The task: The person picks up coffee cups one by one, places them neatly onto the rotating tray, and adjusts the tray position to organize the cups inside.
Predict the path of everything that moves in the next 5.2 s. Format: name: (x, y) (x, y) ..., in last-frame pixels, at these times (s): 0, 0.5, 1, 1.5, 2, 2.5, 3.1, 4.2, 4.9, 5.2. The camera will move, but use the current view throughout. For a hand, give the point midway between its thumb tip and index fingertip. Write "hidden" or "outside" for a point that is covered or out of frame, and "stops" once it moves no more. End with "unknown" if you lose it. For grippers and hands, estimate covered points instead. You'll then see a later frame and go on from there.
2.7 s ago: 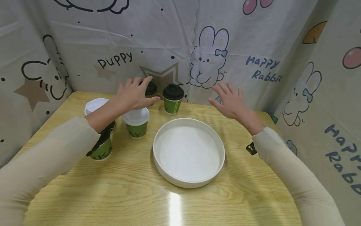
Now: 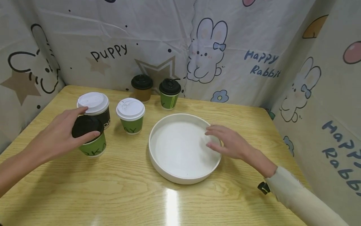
green paper cup with black lid: (90, 136) (90, 136) (90, 136) (90, 136) (90, 136) (93, 133) (95, 133) (116, 133) (141, 130) (147, 131)
left hand: (93, 120) (86, 122) (79, 127) (74, 134) (80, 137) (86, 137) (92, 137) (107, 135) (130, 134) (138, 134)
right hand: (202, 138) (200, 147) (200, 153) (200, 159) (200, 167) stops

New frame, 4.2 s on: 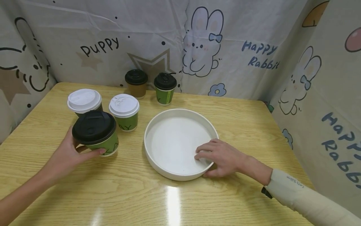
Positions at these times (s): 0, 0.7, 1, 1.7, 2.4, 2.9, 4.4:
green paper cup with black lid: (96, 134) (123, 130) (132, 131) (158, 132) (168, 141) (174, 150) (174, 153)
left hand: (99, 134) (123, 132) (131, 132) (153, 133) (164, 142) (169, 150) (168, 154)

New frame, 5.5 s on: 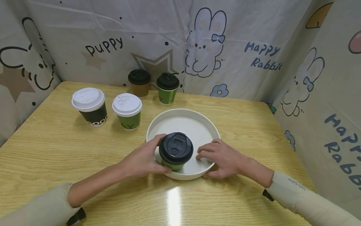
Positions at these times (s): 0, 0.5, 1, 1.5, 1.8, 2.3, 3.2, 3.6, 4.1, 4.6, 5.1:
green paper cup with black lid: (175, 152) (176, 151) (176, 151) (176, 150) (176, 150) (175, 150) (169, 145) (165, 142) (163, 137) (162, 134) (162, 134)
left hand: (169, 152) (161, 142) (172, 149) (179, 155) (180, 155) (178, 153) (170, 148) (165, 144) (163, 139) (160, 136) (160, 135)
right hand: (196, 165) (197, 164) (196, 165) (196, 165) (196, 165) (195, 166) (189, 169) (184, 170) (178, 170) stops

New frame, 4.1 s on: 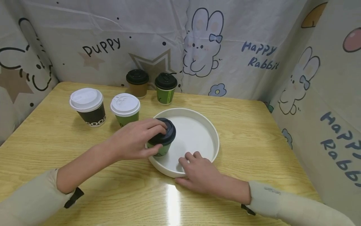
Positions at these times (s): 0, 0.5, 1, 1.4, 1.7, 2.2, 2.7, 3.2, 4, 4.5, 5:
left hand: (160, 139) (158, 136) (158, 135) (158, 135) (158, 135) (158, 135) (159, 136) (138, 112) (113, 113) (116, 114) (119, 111)
right hand: (176, 170) (172, 169) (174, 169) (182, 169) (189, 170) (189, 169) stops

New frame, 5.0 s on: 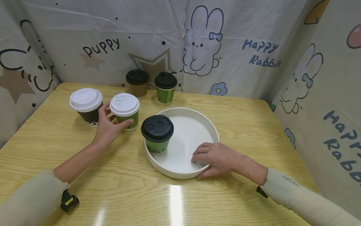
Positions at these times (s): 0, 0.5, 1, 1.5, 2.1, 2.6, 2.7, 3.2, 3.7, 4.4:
green paper cup with white lid: (125, 112) (125, 112) (125, 111) (123, 113) (122, 114) (114, 117) (113, 119) (112, 123) (112, 133) (137, 149)
left hand: (119, 111) (120, 111) (122, 111) (119, 112) (119, 113) (112, 116) (110, 118) (110, 123) (109, 133) (132, 148)

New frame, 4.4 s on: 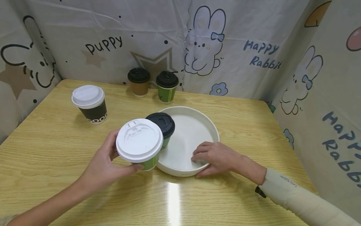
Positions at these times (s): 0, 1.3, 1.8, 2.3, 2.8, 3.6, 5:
green paper cup with white lid: (140, 145) (176, 150) (182, 149) (184, 149) (183, 150) (181, 150) (179, 150)
left hand: (134, 145) (168, 151) (173, 148) (175, 148) (175, 150) (172, 152) (164, 153)

